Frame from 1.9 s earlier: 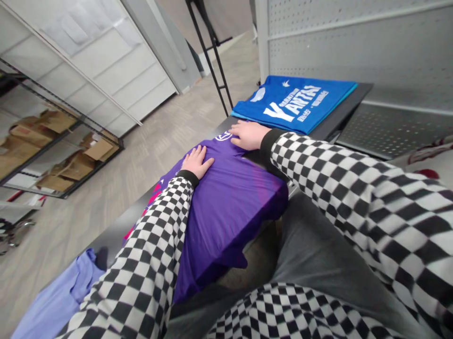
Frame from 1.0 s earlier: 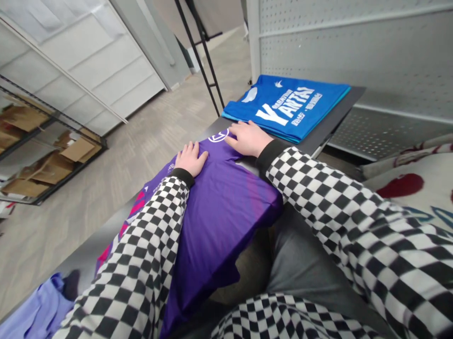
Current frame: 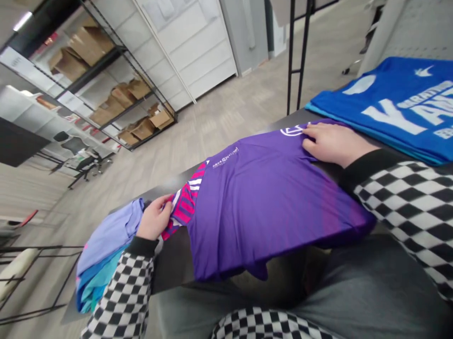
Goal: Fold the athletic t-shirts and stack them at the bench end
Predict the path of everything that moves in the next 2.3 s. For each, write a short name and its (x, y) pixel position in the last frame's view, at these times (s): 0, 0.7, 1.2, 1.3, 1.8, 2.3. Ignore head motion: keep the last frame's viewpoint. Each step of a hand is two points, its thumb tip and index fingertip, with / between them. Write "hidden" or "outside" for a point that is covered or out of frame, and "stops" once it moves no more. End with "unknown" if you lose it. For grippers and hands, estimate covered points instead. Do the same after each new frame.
purple t-shirt with pink patterned sleeve: (262, 202) (255, 198) (251, 201) (252, 203) (251, 207) (252, 207)
left hand: (173, 201)/(176, 195) (170, 211)/(174, 206) (175, 214)/(173, 200) (172, 212)/(170, 200) (190, 195)/(187, 182) (209, 187)/(200, 173)

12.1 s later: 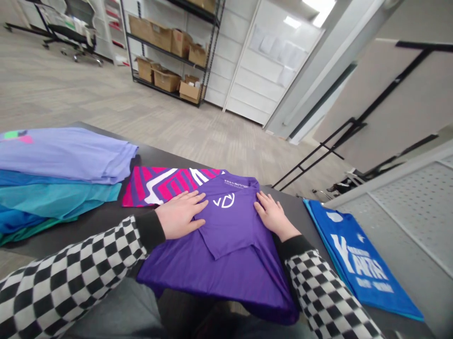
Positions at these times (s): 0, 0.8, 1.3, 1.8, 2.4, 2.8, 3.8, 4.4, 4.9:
purple t-shirt with pink patterned sleeve: (221, 247) (194, 247) (192, 229) (192, 227) (192, 222) (194, 220) (189, 221) (194, 223) (192, 223)
left hand: (204, 220)/(210, 203) (194, 226)/(211, 203) (203, 215)/(207, 196) (279, 319)/(292, 301) (269, 332)/(277, 329) (281, 333)/(265, 331) (267, 313)/(263, 338) (286, 316)/(270, 330) (266, 329)/(258, 336)
right hand: (254, 203)/(254, 193) (255, 189)/(254, 179) (257, 199)/(253, 194) (251, 206)/(249, 200) (250, 202)/(248, 197) stops

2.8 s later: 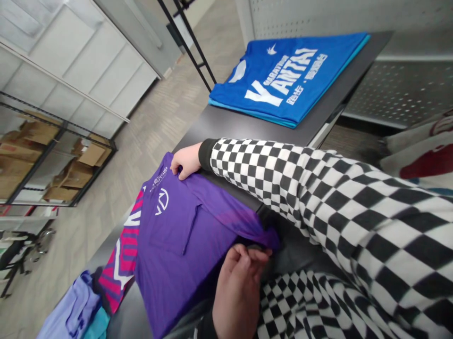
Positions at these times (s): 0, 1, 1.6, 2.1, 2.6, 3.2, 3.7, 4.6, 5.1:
left hand: (247, 255)/(250, 257) (259, 228)/(267, 249) (261, 220)/(269, 235) (269, 236)/(270, 245) (272, 245)/(271, 238) (265, 243)/(264, 237) (264, 249)/(272, 261) (258, 253)/(256, 246) (239, 283)/(254, 277)

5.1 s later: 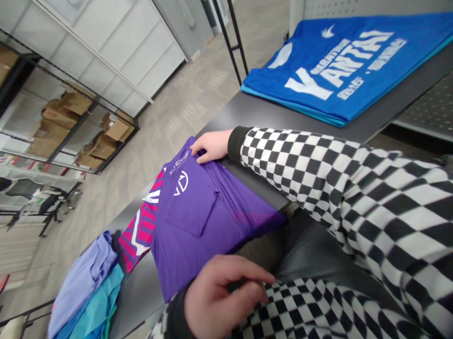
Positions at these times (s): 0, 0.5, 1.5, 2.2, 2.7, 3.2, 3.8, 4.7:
purple t-shirt with pink patterned sleeve: (200, 218) (199, 221) (202, 219) (215, 211) (222, 207) (218, 211) (210, 220) (219, 212)
left hand: (258, 274)/(272, 272) (168, 220)/(164, 211) (172, 218)/(163, 206) unknown
right hand: (199, 162)/(193, 159) (202, 146)/(205, 147) (196, 173)/(189, 163) (200, 176)/(192, 161) (198, 175)/(191, 158) (202, 173)/(194, 155) (198, 146)/(192, 137) (204, 157)/(209, 156)

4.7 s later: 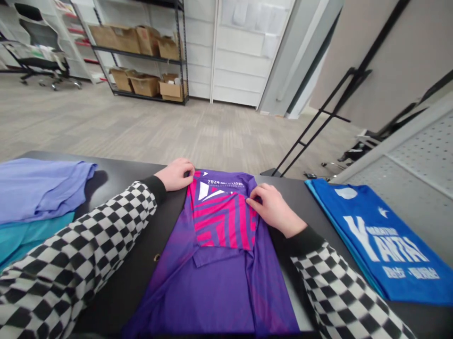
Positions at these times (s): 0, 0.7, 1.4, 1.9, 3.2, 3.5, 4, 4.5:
left hand: (193, 177)/(192, 177) (192, 171)/(190, 174) (230, 188)/(224, 190) (245, 226)/(240, 220) (235, 204)/(236, 187) (237, 213)/(237, 195) (238, 211)/(237, 195) (238, 207)/(241, 192)
right hand: (248, 198)/(251, 202) (257, 197)/(257, 200) (258, 183)/(249, 176) (257, 183)/(250, 178) (258, 176)/(258, 182) stops

